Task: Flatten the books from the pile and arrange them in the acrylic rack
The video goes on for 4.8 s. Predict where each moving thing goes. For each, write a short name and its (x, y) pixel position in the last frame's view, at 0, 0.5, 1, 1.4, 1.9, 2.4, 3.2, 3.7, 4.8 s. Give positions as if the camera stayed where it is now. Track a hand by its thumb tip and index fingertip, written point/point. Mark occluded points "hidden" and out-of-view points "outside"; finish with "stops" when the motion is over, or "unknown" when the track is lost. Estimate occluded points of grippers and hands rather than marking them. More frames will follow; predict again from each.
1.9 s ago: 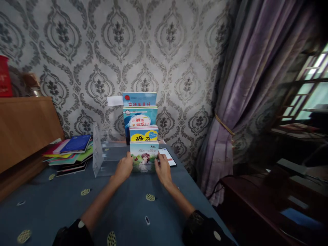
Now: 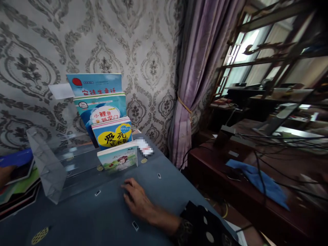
right hand: (125, 196)/(119, 188) (124, 198)/(119, 194) (117, 208)/(112, 206) (113, 219)/(108, 211) (109, 236)/(100, 226) outside/(83, 229) (99, 223)/(100, 199) stops

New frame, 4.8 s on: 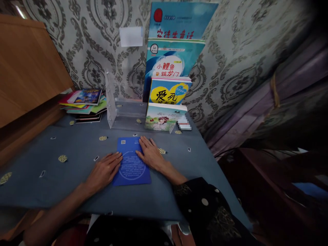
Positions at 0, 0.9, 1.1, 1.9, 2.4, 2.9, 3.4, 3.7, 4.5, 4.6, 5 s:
blue notice booklet: (132, 162) (132, 162) (132, 162) (132, 162) (132, 162) (132, 162) (131, 177) (133, 194) (145, 153) (144, 154) (161, 124)
left hand: (120, 165)/(126, 157) (121, 190)/(133, 182) (133, 193)/(142, 184) (146, 190)/(153, 185) (143, 187)/(150, 185) (124, 146)/(128, 139) (126, 156)/(130, 148) (128, 165)/(133, 158) (126, 163)/(130, 161) (130, 157)/(129, 161) (145, 128)/(145, 127)
right hand: (136, 151)/(138, 140) (136, 150)/(138, 139) (136, 151)/(138, 140) (142, 158)/(139, 148) (151, 180)/(142, 167) (149, 186)/(142, 168) (153, 223)/(142, 192) (158, 216)/(141, 202) (161, 162)/(159, 169) (162, 158)/(159, 164) (174, 130)/(168, 132)

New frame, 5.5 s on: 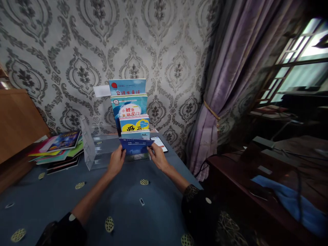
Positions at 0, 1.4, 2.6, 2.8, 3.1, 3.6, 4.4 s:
left hand: (125, 150)/(126, 152) (125, 153)/(123, 151) (120, 164)/(123, 155) (108, 169)/(113, 160) (76, 157)/(79, 154) (70, 144)/(68, 144) (68, 147)/(65, 145)
right hand: (148, 147)/(145, 149) (149, 148)/(147, 145) (148, 156)/(148, 149) (145, 162)/(146, 156) (139, 171)/(138, 170) (138, 170)/(136, 171) (138, 171)/(136, 172)

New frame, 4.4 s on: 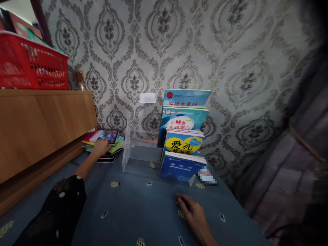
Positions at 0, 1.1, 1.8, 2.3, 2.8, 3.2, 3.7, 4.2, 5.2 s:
purple-blue novel with dark back cover: (108, 137) (107, 145) (107, 148) (103, 167) (94, 207) (106, 221) (152, 239) stops
left hand: (110, 144)/(108, 141) (99, 146)/(100, 145) (102, 157)/(110, 149) (94, 179)/(105, 169) (87, 208)/(95, 191) (108, 200)/(110, 186) (148, 215)/(144, 194) (157, 211)/(153, 193) (155, 202)/(158, 191)
right hand: (178, 197)/(173, 196) (177, 198)/(172, 196) (177, 198)/(172, 199) (177, 199)/(171, 199) (176, 200)/(170, 198) (176, 200)/(169, 198) (171, 205)/(163, 197) (171, 205)/(164, 197) (160, 204)/(154, 194)

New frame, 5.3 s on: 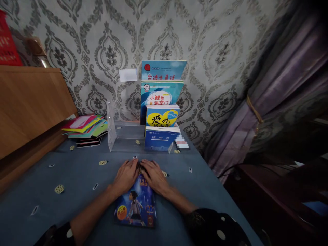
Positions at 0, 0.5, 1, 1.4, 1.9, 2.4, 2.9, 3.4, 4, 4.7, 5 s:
left hand: (138, 168)/(141, 160) (137, 169)/(140, 162) (146, 173)/(150, 163) (148, 177)/(154, 168) (149, 184)/(157, 176) (150, 208)/(162, 199) (148, 243)/(168, 235) (148, 241)/(160, 234) outside (135, 191)/(135, 175) (131, 179)/(131, 166)
right hand: (143, 171)/(138, 164) (146, 171)/(141, 164) (151, 163)/(147, 158) (153, 159)/(148, 158) (153, 160)/(147, 160) (152, 160)/(146, 162) (150, 164)/(145, 162) (132, 174)/(130, 163) (115, 222)/(109, 204) (140, 187)/(142, 170) (142, 188)/(143, 171)

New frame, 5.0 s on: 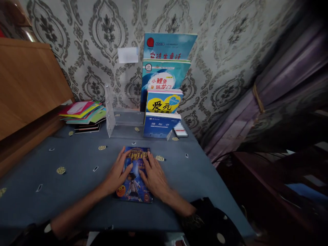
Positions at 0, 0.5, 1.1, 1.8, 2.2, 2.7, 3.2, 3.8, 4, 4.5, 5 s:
purple-blue novel with dark back cover: (135, 174) (138, 176) (143, 155) (142, 169) stops
left hand: (131, 163)/(130, 151) (132, 156)/(132, 154) (128, 160)/(136, 153) (121, 178)/(139, 173) (118, 179)/(139, 173) (119, 180)/(138, 172) (127, 154)/(134, 148) (121, 180)/(132, 173) (133, 176)/(142, 167) (150, 182)/(160, 178) (142, 197)/(157, 192)
right hand: (140, 170)/(142, 156) (143, 166)/(148, 150) (158, 157)/(151, 152) (126, 158)/(122, 151) (134, 154)/(137, 143) (147, 159)/(149, 147) (149, 160)/(150, 147) (148, 159)/(149, 148) (149, 158)/(149, 148) (151, 154)/(150, 146) (150, 170)/(149, 157)

